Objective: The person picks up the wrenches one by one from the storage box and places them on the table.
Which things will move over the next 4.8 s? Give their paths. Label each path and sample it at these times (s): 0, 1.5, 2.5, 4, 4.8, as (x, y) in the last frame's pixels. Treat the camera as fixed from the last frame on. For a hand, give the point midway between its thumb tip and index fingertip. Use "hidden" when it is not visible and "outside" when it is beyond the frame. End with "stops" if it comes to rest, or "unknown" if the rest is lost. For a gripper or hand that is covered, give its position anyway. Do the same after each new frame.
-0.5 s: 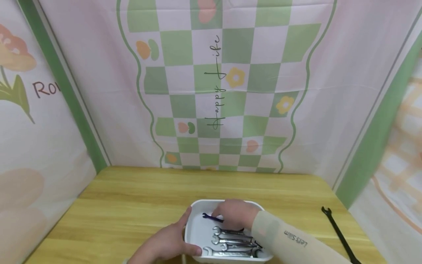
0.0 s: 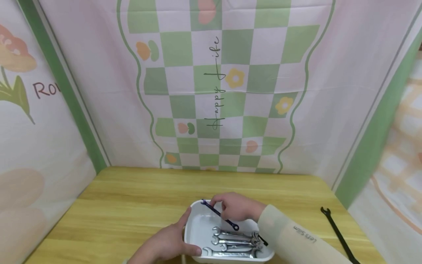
small purple wrench: (220, 215) (235, 183) (276, 191) (298, 232) (294, 222)
right hand: (225, 213) (242, 179) (282, 184) (302, 222) (292, 242)

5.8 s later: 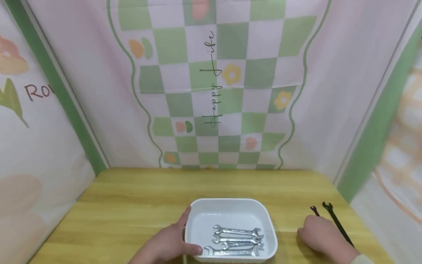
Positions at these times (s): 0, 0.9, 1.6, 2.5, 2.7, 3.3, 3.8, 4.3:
small purple wrench: (318, 216) hidden hidden (334, 224) stops

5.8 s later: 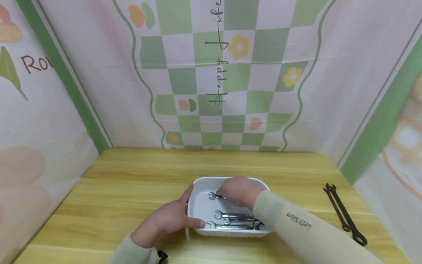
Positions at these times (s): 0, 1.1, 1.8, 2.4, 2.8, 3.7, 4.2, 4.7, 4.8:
silver open-ended wrench: (229, 197) (225, 194) (226, 175) (232, 170) (240, 168) (285, 169) (292, 208) (293, 212) (293, 212)
right hand: (229, 197) (232, 194) (235, 173) (239, 164) (246, 161) (291, 163) (298, 201) stops

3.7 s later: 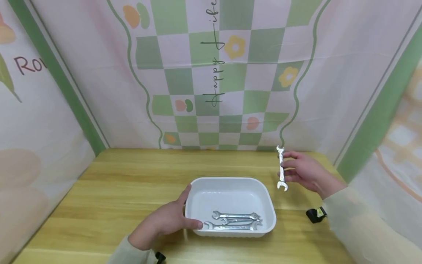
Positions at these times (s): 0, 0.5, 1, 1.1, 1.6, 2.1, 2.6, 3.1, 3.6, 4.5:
silver open-ended wrench: (282, 169) (290, 207) (290, 211) (290, 212) (287, 204) (292, 203) (297, 202) (309, 200) (318, 199) (322, 198)
right hand: (287, 162) (295, 200) (296, 204) (297, 201) (292, 217) (299, 219) (310, 214) (319, 210) (329, 208) (331, 210)

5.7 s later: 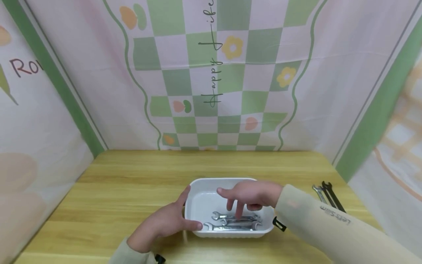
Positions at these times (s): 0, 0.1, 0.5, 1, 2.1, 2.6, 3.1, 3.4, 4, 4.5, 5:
silver open-ended wrench: (234, 216) (234, 216) (232, 205) (230, 198) (228, 203) (222, 200) (219, 195) (221, 189) (222, 172) (229, 167) (239, 164)
right hand: (231, 200) (230, 201) (227, 196) (231, 194) (224, 203) (220, 200) (219, 194) (218, 182) (226, 160) (233, 156) (245, 152)

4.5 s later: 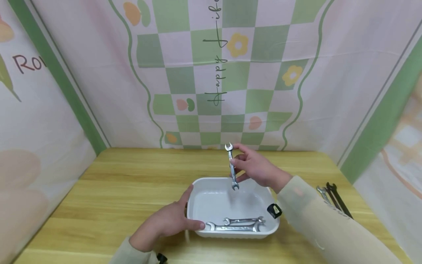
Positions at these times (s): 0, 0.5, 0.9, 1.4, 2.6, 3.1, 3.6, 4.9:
silver open-ended wrench: (232, 167) (243, 164) (273, 165) (297, 200) (296, 211) (303, 207) (319, 206) hidden
right hand: (237, 155) (249, 151) (279, 153) (299, 187) (300, 227) (306, 220) (318, 221) (281, 188)

